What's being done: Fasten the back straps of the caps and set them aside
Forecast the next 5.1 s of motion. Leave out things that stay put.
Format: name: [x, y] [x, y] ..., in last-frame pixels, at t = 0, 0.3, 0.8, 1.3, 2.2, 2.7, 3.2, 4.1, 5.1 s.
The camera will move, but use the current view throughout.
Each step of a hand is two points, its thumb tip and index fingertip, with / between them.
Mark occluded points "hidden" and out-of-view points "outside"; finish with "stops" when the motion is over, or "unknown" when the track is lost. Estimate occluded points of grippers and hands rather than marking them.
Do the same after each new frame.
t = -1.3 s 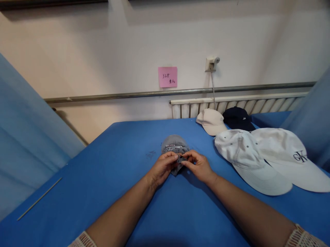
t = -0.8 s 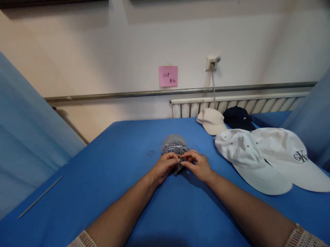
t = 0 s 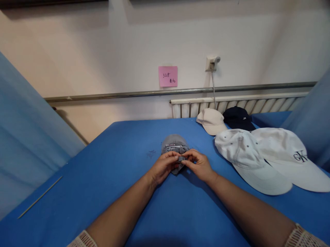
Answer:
left hand: [180, 157]/[180, 158] [181, 158]/[179, 161] [179, 157]/[180, 157] [180, 159]/[180, 159] [181, 159]/[181, 159] [182, 159]/[180, 160] [182, 158]/[182, 159] [183, 159]/[181, 160] [185, 164]/[185, 159]

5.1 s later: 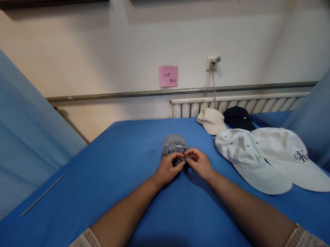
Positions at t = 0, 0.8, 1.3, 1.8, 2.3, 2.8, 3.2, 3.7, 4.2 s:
left hand: [185, 163]/[185, 158] [183, 165]/[185, 158] [182, 165]/[184, 162] [183, 165]/[185, 158] [181, 160]/[180, 157] [182, 161]/[180, 158] [180, 158]/[178, 158] [173, 153]/[173, 150] [168, 154]/[171, 153]
right hand: [186, 159]/[185, 155] [184, 162]/[184, 160] [184, 162]/[185, 159] [183, 163]/[183, 162] [182, 164]/[183, 160] [181, 164]/[184, 162] [184, 165]/[185, 163] [192, 151]/[191, 153] [188, 160]/[185, 158]

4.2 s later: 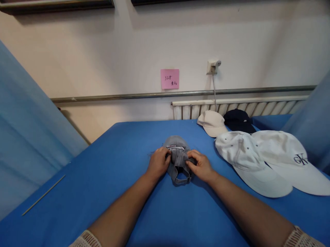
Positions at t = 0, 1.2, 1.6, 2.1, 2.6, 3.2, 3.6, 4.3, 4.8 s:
gray baseball cap with Always lettering: [179, 157] [188, 162] [186, 166] [186, 170] [182, 175] [183, 177] [181, 176] [180, 177] [185, 195]
left hand: [169, 156]/[172, 155] [177, 156]/[176, 152] [174, 158]/[176, 158] [170, 154]/[169, 155] [173, 162]/[177, 159] [182, 167]/[186, 162] [176, 162]/[182, 157] [172, 160]/[176, 157] [168, 158]/[173, 158]
right hand: [188, 162]/[185, 160] [196, 150]/[194, 147] [194, 152]/[191, 147] [194, 158]/[191, 153] [188, 160]/[188, 158] [189, 161]/[187, 160] [188, 166]/[185, 160] [190, 166]/[192, 162] [186, 166]/[192, 171]

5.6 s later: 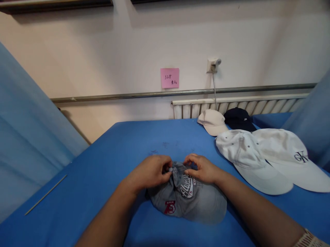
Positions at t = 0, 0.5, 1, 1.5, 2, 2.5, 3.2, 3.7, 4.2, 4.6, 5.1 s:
gray baseball cap with Always lettering: [186, 193] [183, 191] [176, 194] [180, 194] [181, 195] [181, 194] [182, 190] [181, 191] [181, 194] [182, 195] [181, 190]
left hand: [169, 174]/[171, 172] [166, 155]/[168, 153] [168, 160]/[171, 157] [171, 159]/[174, 155] [172, 161]/[176, 158] [174, 160]/[177, 157] [170, 160]/[172, 161] [163, 161]/[162, 160] unknown
right hand: [187, 171]/[185, 167] [192, 170]/[197, 172] [186, 166]/[189, 166] [184, 161]/[183, 160] [184, 162]/[187, 163] [190, 158]/[188, 151] [189, 159]/[186, 153] [187, 161]/[187, 162] [186, 165]/[186, 167] [186, 165]/[186, 166] [188, 159]/[189, 160]

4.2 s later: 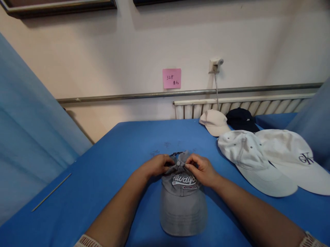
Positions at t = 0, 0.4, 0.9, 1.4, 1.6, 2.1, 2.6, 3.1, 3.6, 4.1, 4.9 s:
gray baseball cap with Always lettering: [183, 193] [183, 194] [182, 190] [182, 190] [182, 191] [183, 190] [182, 188] [182, 188] [182, 189] [182, 181] [205, 140]
right hand: [187, 165]/[188, 167] [188, 165]/[188, 166] [190, 159]/[191, 160] [190, 158]/[190, 160] [189, 160]/[189, 161] [192, 154]/[191, 156] [189, 158]/[190, 159] [187, 160]/[188, 159] [196, 151]/[196, 152] [179, 229]/[177, 207] [216, 156]/[211, 154]

